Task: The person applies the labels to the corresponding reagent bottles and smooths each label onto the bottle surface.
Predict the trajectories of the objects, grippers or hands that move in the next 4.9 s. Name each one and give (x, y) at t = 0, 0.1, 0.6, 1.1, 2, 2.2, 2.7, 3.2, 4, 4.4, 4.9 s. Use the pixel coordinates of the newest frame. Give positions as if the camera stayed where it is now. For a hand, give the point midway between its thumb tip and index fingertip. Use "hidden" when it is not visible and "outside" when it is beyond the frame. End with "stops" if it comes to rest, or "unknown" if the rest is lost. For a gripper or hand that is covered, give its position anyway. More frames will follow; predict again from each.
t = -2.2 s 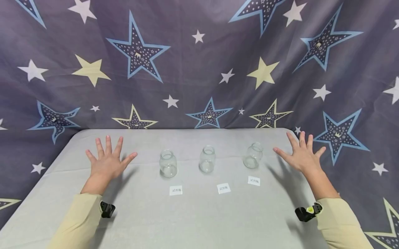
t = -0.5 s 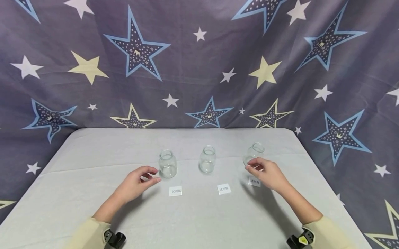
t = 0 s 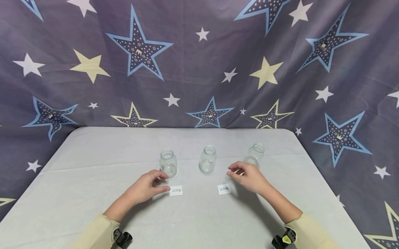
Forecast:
white printed label: (176, 190) (176, 190) (176, 190) (176, 190) (175, 191) (176, 191) (179, 187) (182, 182) stops
left hand: (165, 183) (165, 184) (168, 188) (168, 189) (168, 192) (168, 192) (167, 188) (171, 186) (172, 183) (174, 183) (178, 184)
right hand: (224, 171) (221, 172) (203, 179) (185, 185) (175, 191) (175, 191) (178, 187) (180, 182) (183, 178) (182, 181) (180, 183)

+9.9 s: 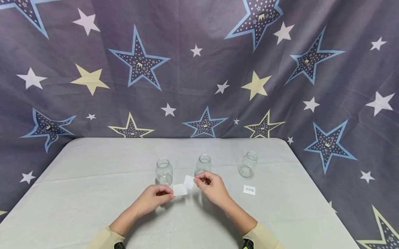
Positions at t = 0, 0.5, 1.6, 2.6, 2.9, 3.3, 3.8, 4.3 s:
white printed label: (189, 182) (191, 181) (189, 181) (185, 184) (185, 186) (183, 186) stops
glossy label backing paper: (179, 190) (174, 197) (171, 198) stops
left hand: (170, 195) (166, 200) (159, 201) (173, 189) stops
right hand: (192, 180) (194, 179) (192, 180) (186, 183) (184, 185) (181, 187) (178, 191) (178, 192)

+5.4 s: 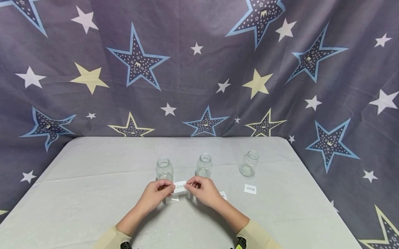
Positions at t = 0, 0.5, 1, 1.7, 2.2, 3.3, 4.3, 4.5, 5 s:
white printed label: (180, 187) (176, 186) (171, 185) (166, 183) stops
left hand: (171, 187) (167, 186) (162, 186) (157, 184) stops
right hand: (182, 186) (178, 186) (174, 185) (169, 183) (168, 181) (168, 179) (168, 174) (168, 172) (165, 171)

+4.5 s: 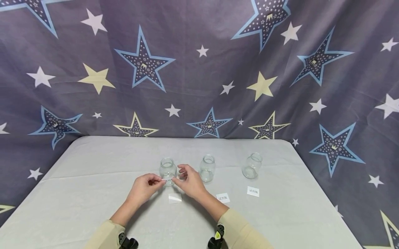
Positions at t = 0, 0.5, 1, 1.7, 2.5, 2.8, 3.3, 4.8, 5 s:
left hand: (159, 182) (159, 182) (158, 180) (159, 173) (159, 172) (158, 173) (158, 174) (186, 190) (193, 190)
right hand: (171, 172) (169, 171) (169, 171) (168, 171) (171, 170) (171, 172) (170, 173) (206, 184) (212, 186)

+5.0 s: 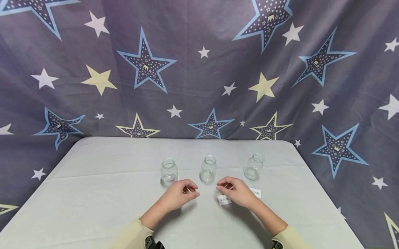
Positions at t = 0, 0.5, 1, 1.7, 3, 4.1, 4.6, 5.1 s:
white printed label: (224, 199) (224, 199) (224, 199) (224, 199) (226, 197) (221, 191) stops
left hand: (195, 191) (209, 195) (216, 199) (216, 200) (214, 198) (210, 194) (213, 192) (213, 192)
right hand: (213, 187) (223, 192) (224, 196) (222, 197) (222, 197) (218, 189) (215, 191) (214, 192)

